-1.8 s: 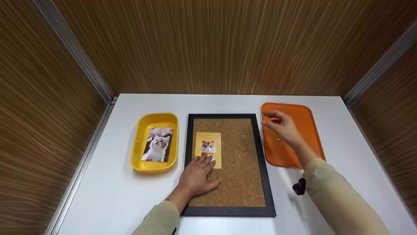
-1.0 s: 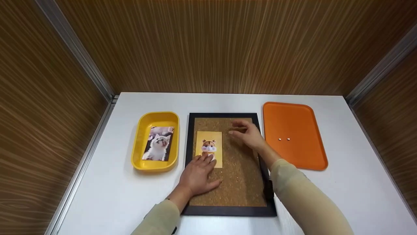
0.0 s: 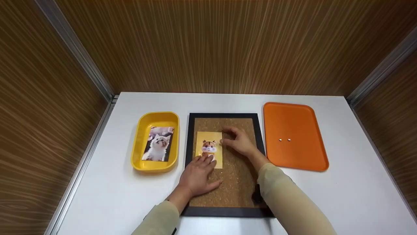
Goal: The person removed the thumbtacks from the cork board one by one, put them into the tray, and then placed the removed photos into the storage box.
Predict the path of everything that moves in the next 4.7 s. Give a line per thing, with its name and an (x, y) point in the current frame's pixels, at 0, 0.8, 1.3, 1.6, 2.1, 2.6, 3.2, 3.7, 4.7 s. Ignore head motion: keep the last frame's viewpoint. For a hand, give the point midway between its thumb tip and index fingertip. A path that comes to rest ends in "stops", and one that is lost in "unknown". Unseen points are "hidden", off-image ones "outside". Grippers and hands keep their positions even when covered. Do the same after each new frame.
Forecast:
right hand: (226, 132) (225, 133) (225, 134) (225, 134) (223, 132) (223, 131) (224, 139) stops

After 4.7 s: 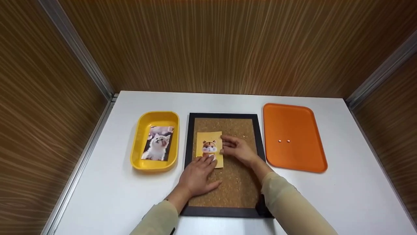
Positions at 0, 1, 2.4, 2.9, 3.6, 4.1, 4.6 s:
yellow hamster photo: (210, 149) (209, 149) (211, 143) (210, 143) (211, 142) stops
left hand: (223, 169) (222, 169) (214, 162) (190, 149) (158, 150) (148, 152) (145, 154)

